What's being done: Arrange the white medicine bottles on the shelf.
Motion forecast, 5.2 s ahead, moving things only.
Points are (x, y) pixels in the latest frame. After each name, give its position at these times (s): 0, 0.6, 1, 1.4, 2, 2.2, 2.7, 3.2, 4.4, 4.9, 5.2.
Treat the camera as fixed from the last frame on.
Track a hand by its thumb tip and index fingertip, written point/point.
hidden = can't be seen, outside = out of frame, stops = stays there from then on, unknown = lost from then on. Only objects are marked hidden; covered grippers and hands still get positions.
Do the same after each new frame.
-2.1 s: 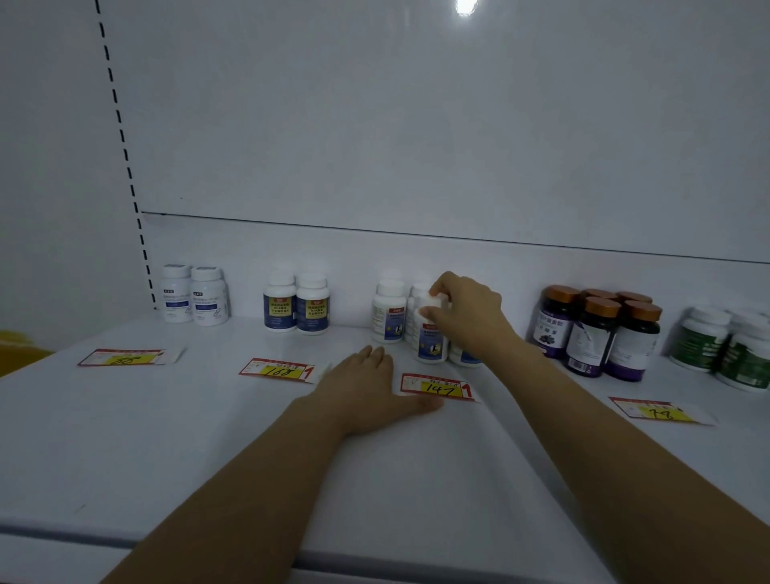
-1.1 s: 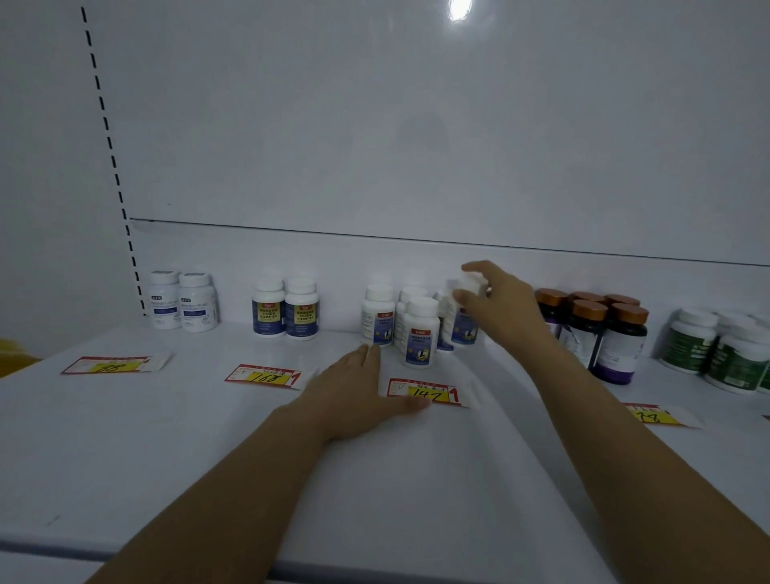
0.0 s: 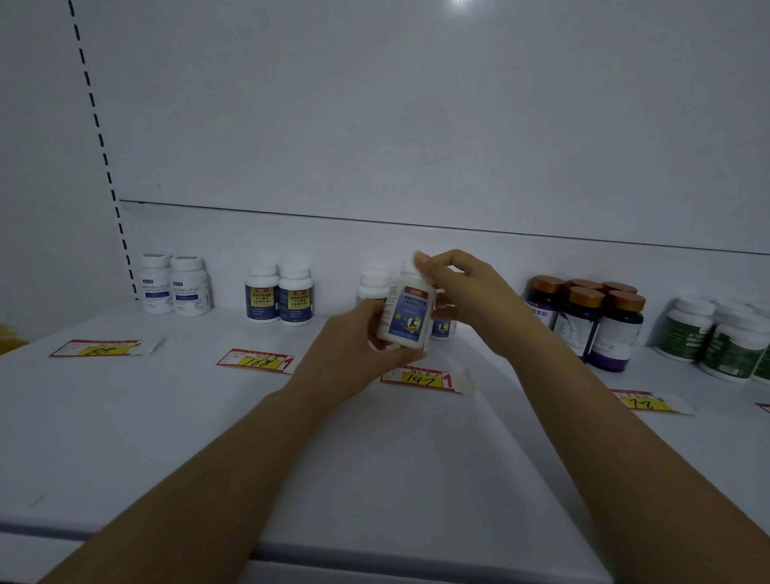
white medicine bottle with blue label: (409, 307) (404, 302) (403, 304) (410, 305) (406, 305) (413, 308) (371, 284) (414, 276) (437, 290) (452, 318) (446, 324)
left hand: (424, 348)/(404, 312) (424, 341)/(392, 298) (426, 342)/(396, 301) (426, 342)/(399, 305) (422, 341)/(397, 306) (423, 337)/(411, 310) (377, 303)/(358, 256) (422, 319)/(410, 289) (424, 353)/(401, 302) (419, 393)/(374, 338) (418, 393)/(375, 339)
right hand: (416, 252)/(420, 270) (419, 254)/(408, 258) (419, 258)/(404, 260) (423, 263)/(409, 253) (422, 269)/(410, 265) (423, 278)/(419, 254) (370, 303)/(373, 250) (428, 245)/(419, 231) (442, 263)/(445, 242) (454, 301)/(457, 279) (447, 311)/(448, 288)

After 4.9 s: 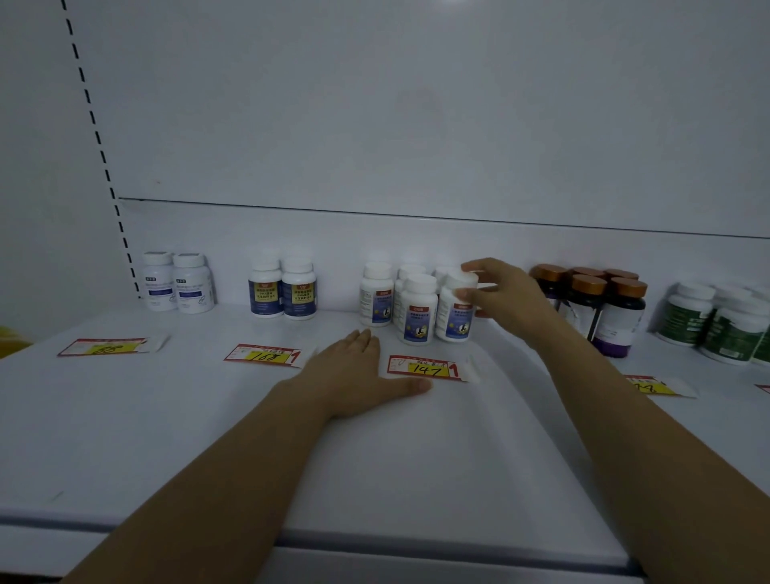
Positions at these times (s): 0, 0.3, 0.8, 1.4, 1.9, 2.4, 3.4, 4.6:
white medicine bottle with blue label: (456, 308) (451, 314) (450, 323) stops
white medicine bottle with blue label: (377, 295) (377, 295) (376, 292) (359, 256) (409, 291) (405, 305) (420, 298) (417, 295)
left hand: (426, 383)/(379, 330) (425, 383)/(380, 331) (427, 383)/(380, 329) (413, 345)/(372, 331) (421, 329)/(393, 299) (434, 352)/(408, 318) (433, 346)/(408, 315) (428, 336)/(424, 310)
right hand: (458, 292)/(460, 269) (451, 302)/(452, 279) (368, 255)/(370, 242) (350, 224)/(355, 208) (410, 239)/(432, 248) (418, 261)/(408, 269) (424, 256)/(424, 245) (428, 260)/(414, 274)

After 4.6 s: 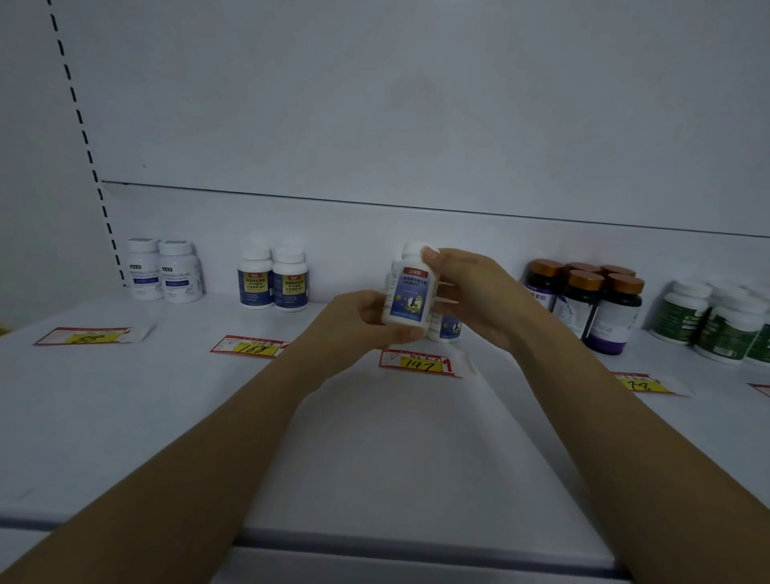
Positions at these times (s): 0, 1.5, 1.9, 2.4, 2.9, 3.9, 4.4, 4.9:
white medicine bottle with blue label: (411, 288) (416, 309) (409, 297) (393, 276) (358, 276) (365, 274) stops
white medicine bottle with blue label: hidden hidden hidden hidden hidden (408, 257) (402, 281) (409, 299)
left hand: (421, 330)/(418, 303) (409, 283)/(419, 311) (409, 333)/(398, 296) (414, 347)/(387, 299) (420, 375)/(369, 320) (419, 373)/(367, 318) (419, 327)/(397, 293) (426, 341)/(410, 312)
right hand: (423, 252)/(408, 266) (406, 260)/(408, 294) (410, 259)/(413, 243) (396, 237)/(396, 221) (360, 256)/(362, 240) (397, 233)/(402, 232) (382, 215)/(402, 227) (418, 245)/(405, 263)

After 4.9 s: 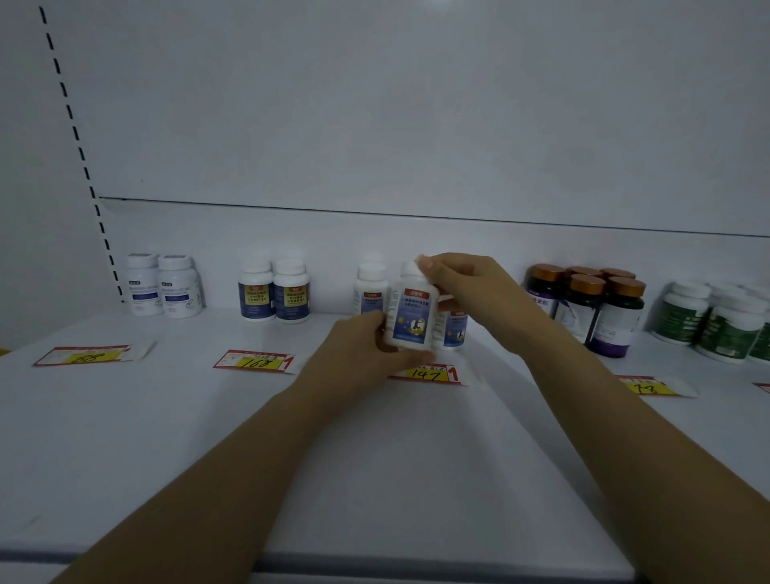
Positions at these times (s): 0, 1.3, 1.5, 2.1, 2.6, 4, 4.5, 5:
white medicine bottle with blue label: (413, 308) (416, 293) (419, 295) (414, 291) (390, 285) (416, 276) (412, 289) (407, 227)
left hand: (432, 350)/(414, 321) (435, 336)/(415, 301) (436, 332)/(420, 298) (436, 332)/(413, 302) (407, 319)/(389, 272) (421, 302)/(428, 308) (415, 334)/(407, 296) (425, 354)/(384, 314)
right hand: (421, 255)/(408, 273) (434, 250)/(417, 236) (429, 250)/(412, 232) (430, 259)/(412, 251) (394, 283)/(392, 225) (430, 240)/(412, 257) (414, 255)/(413, 236) (411, 201)/(412, 188)

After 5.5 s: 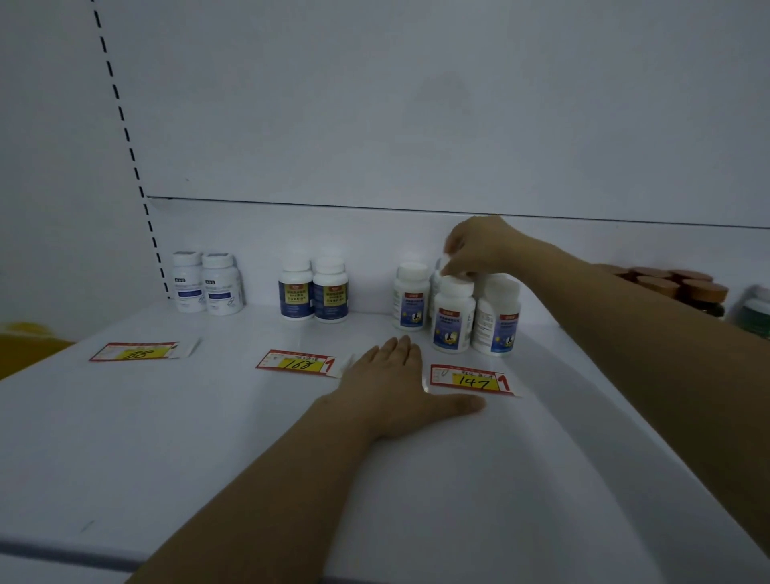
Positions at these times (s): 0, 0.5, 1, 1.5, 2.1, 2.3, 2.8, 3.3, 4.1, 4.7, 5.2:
white medicine bottle with blue label: (491, 275) (489, 271) (493, 222) (461, 307) (468, 313) (469, 307) (468, 300) (461, 296) (469, 302) (454, 291) (425, 279)
left hand: (475, 401)/(418, 335) (474, 398)/(419, 335) (478, 361)/(419, 316) (473, 355)/(463, 326) (475, 360)/(452, 325) (483, 363)/(477, 325) (483, 355)/(472, 317) (480, 343)/(462, 304) (481, 348)/(470, 313) (449, 330)/(435, 283) (416, 291)/(391, 245)
right hand: (441, 271)/(449, 257) (475, 266)/(489, 258) (475, 182)/(483, 173) (461, 244)/(454, 268) (462, 255)/(460, 262) (472, 257)/(470, 252) (472, 252)/(473, 251) (462, 274)/(458, 251) (469, 267)/(458, 253) (456, 282)/(456, 236) (426, 292)/(438, 233)

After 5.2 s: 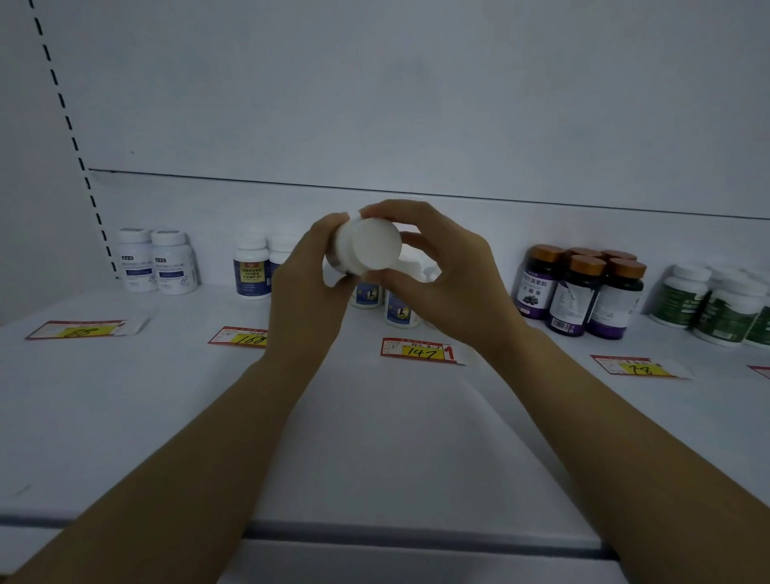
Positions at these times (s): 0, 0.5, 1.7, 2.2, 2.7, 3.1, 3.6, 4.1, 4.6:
white medicine bottle with blue label: (363, 247) (409, 289) (414, 286) (457, 195) (444, 215) (442, 251) (443, 261) (439, 255) (439, 255)
left hand: (365, 265)/(340, 220) (414, 274)/(414, 303) (424, 335)/(409, 295) (426, 364)/(364, 313) (420, 366)/(366, 311) (420, 366)/(367, 311) (419, 365)/(366, 311) (421, 365)/(365, 310) (428, 366)/(377, 348)
right hand: (370, 263)/(382, 207) (409, 242)/(409, 267) (410, 240)/(418, 240) (448, 164)/(450, 152) (444, 179)/(447, 169) (440, 229)/(440, 219) (429, 245)/(444, 242) (420, 253)/(449, 250) (543, 252)/(551, 259)

